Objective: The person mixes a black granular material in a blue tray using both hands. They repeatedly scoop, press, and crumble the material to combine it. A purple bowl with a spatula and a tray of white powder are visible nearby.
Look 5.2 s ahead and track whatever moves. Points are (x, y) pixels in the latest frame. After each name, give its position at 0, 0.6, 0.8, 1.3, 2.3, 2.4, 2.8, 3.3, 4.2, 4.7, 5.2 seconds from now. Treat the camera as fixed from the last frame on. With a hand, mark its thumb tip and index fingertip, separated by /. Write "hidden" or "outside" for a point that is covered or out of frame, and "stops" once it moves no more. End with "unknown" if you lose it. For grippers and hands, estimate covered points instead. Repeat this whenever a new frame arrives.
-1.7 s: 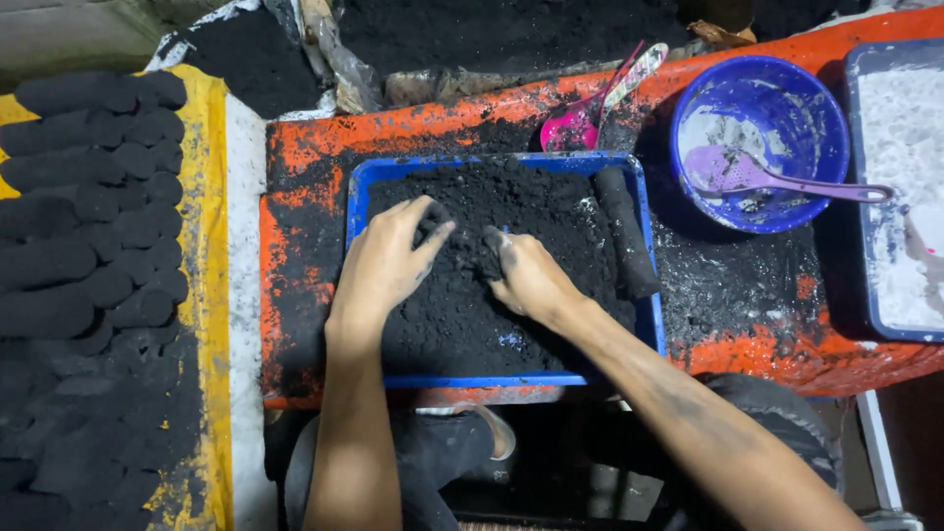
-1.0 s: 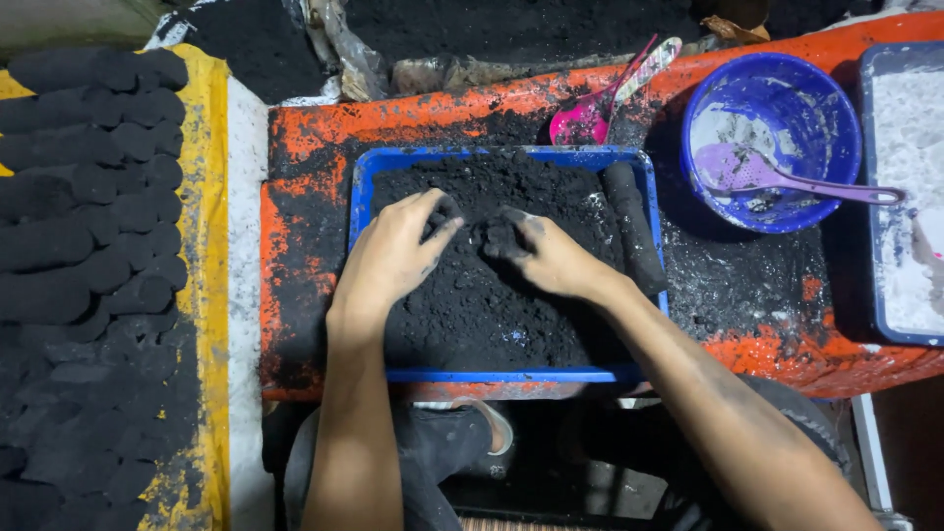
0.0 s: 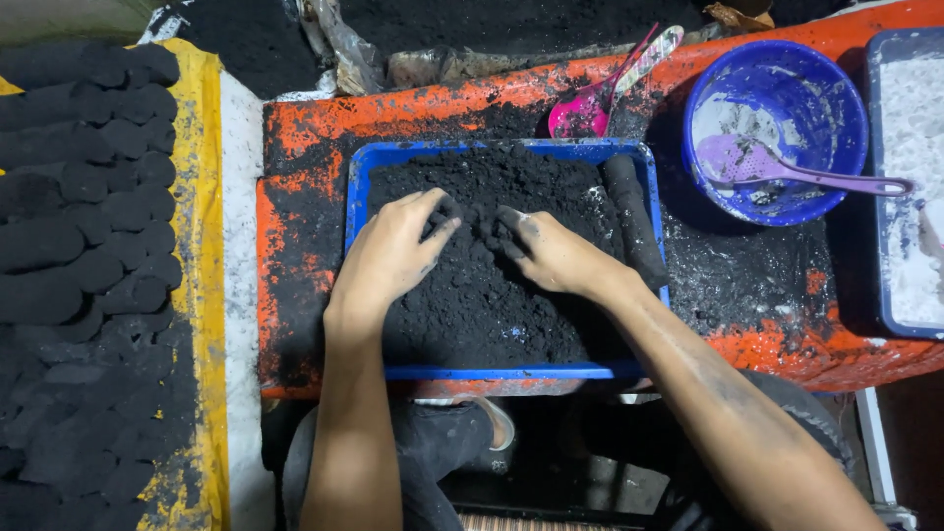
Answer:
black granular mixture: (493, 255) (493, 257) (493, 257) (492, 257) (491, 258) (491, 258) (493, 271) (498, 281) (501, 266) (507, 272) (523, 283)
left hand: (450, 222)/(448, 200) (449, 225)/(449, 199) (449, 225)/(446, 198) (475, 301)/(469, 213) (449, 235)/(442, 210) (455, 234)/(444, 219) (440, 264)/(437, 212) (444, 298)/(436, 302) (492, 267)/(511, 211) (483, 257)/(484, 230) (509, 300)/(500, 251)
right hand: (500, 248)/(490, 206) (490, 239)/(494, 215) (504, 244)/(510, 231) (508, 244)/(516, 229) (502, 244)/(506, 241) (483, 235)/(492, 220) (506, 253)/(517, 213) (545, 277)/(554, 263) (520, 270)/(532, 220) (554, 254)/(560, 223) (563, 275)/(563, 236)

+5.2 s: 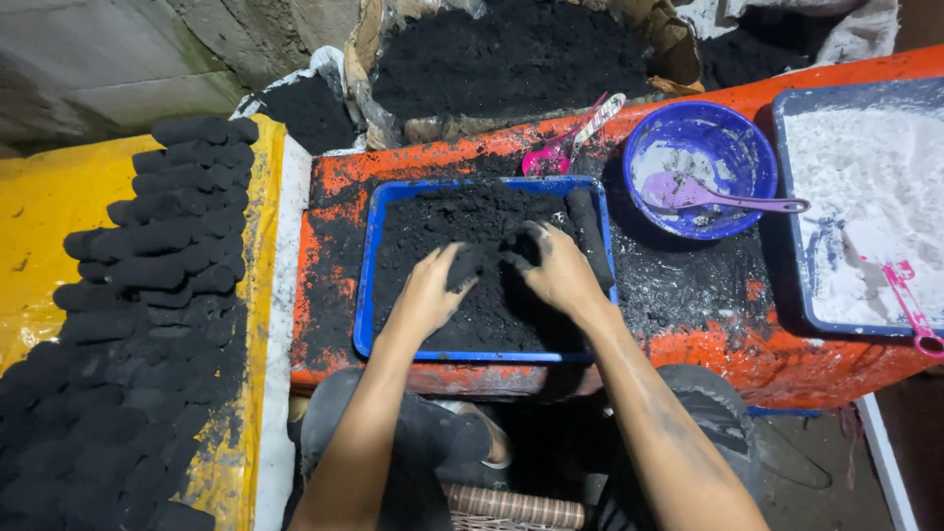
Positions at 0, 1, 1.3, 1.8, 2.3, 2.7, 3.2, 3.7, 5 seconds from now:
left hand: (475, 280)/(470, 246) (438, 268)/(429, 246) (441, 256)/(431, 245) (447, 260)/(440, 239) (448, 304)/(448, 256) (456, 264)/(453, 250) (461, 267)/(450, 240) (470, 243)/(460, 224) (463, 253)/(445, 232)
right hand: (513, 260)/(515, 234) (474, 298)/(460, 248) (489, 274)/(483, 267) (494, 261)/(487, 235) (483, 258)/(487, 225) (470, 274)/(469, 231) (504, 265)/(501, 231) (475, 289)/(469, 234) (512, 261)/(502, 213)

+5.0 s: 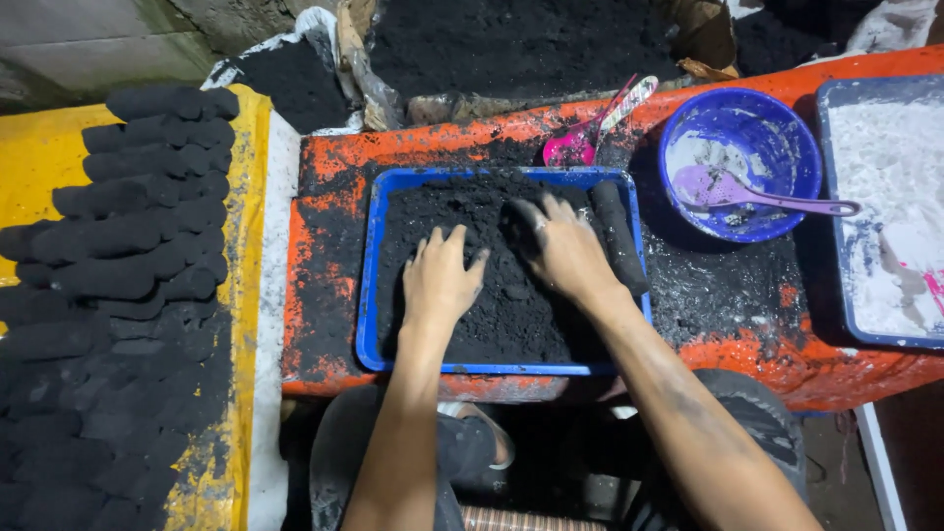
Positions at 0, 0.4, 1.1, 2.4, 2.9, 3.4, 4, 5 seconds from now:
left hand: (485, 255)/(461, 229) (496, 240)/(485, 206) (494, 232)/(496, 223) (482, 268)/(481, 254) (493, 292)/(494, 243) (485, 271)/(488, 244) (489, 270)/(487, 250) (483, 248)/(473, 234)
right hand: (534, 262)/(524, 207) (504, 234)/(502, 217) (525, 231)/(526, 224) (524, 267)/(519, 252) (510, 276)/(500, 240) (514, 268)/(509, 251) (529, 265)/(533, 252) (523, 290)/(503, 253)

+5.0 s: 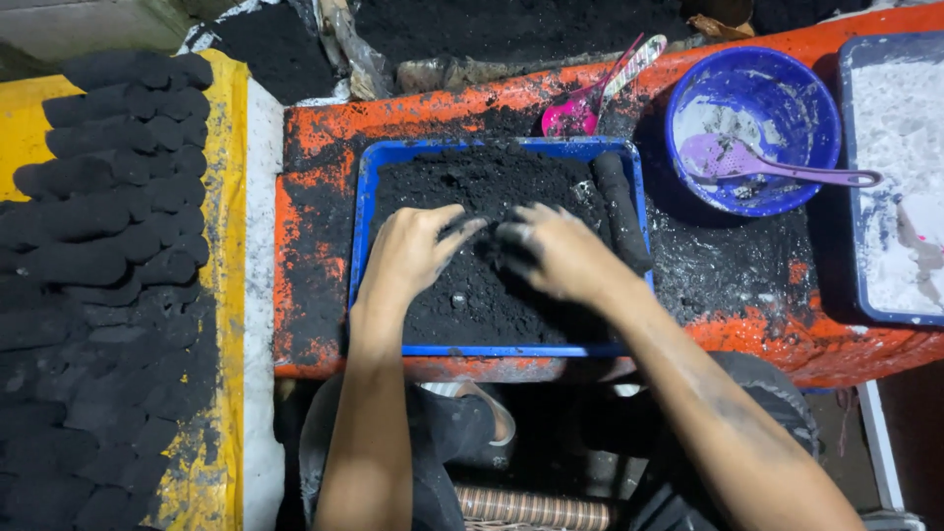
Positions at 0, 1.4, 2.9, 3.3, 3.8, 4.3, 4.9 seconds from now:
left hand: (477, 229)/(466, 214) (486, 311)/(471, 216) (471, 256)/(459, 242) (455, 262)/(458, 215) (462, 254)/(463, 222) (449, 234)/(457, 211) (474, 277)/(463, 216)
right hand: (520, 272)/(498, 233) (502, 240)/(498, 211) (533, 275)/(498, 219) (495, 237)/(490, 211) (546, 238)/(542, 214) (536, 236)/(533, 205) (540, 281)/(492, 223)

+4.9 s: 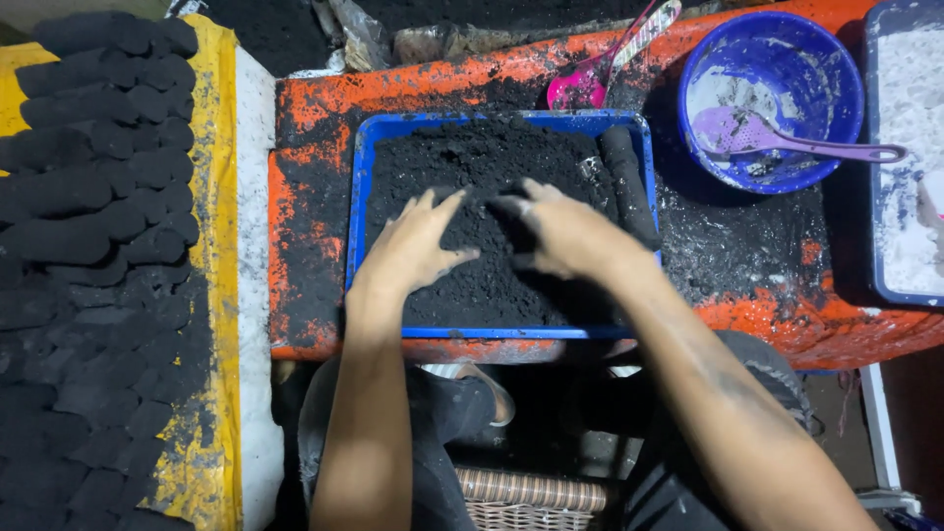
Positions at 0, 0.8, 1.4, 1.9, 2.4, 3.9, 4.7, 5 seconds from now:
left hand: (476, 256)/(464, 192) (470, 226)/(466, 195) (461, 224)/(458, 205) (463, 228)/(461, 203) (463, 228)/(463, 199) (454, 234)/(450, 194) (468, 262)/(474, 215) (466, 264)/(475, 209)
right hand: (545, 260)/(495, 199) (518, 216)/(521, 201) (539, 221)/(528, 186) (512, 220)/(515, 210) (507, 225)/(500, 191) (497, 232)/(489, 184) (503, 224)/(500, 200) (506, 217)/(512, 198)

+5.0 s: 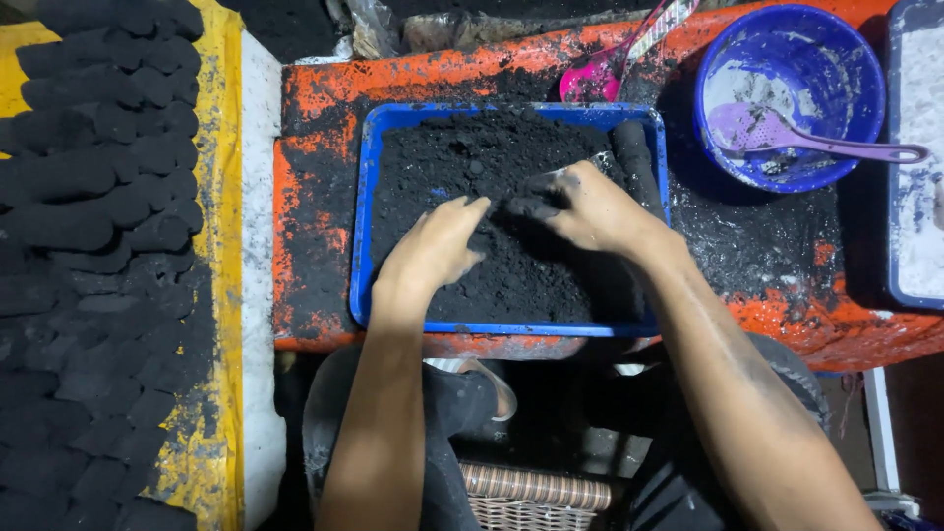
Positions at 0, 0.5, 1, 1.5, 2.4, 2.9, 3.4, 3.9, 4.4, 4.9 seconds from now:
left hand: (475, 258)/(485, 201) (477, 220)/(471, 203) (479, 253)/(473, 189) (475, 224)/(471, 198) (542, 266)/(551, 214) (493, 250)/(487, 195) (519, 274)/(515, 209) (513, 265)/(511, 208) (502, 244)/(497, 180) (503, 247)/(512, 202)
right hand: (518, 211)/(524, 191) (516, 250)/(514, 172) (517, 212)/(505, 193) (501, 213)/(506, 171) (550, 184)/(555, 177) (596, 285)/(526, 201) (575, 255)/(557, 191) (556, 268)/(562, 186) (535, 223)/(538, 202) (547, 255)/(549, 193)

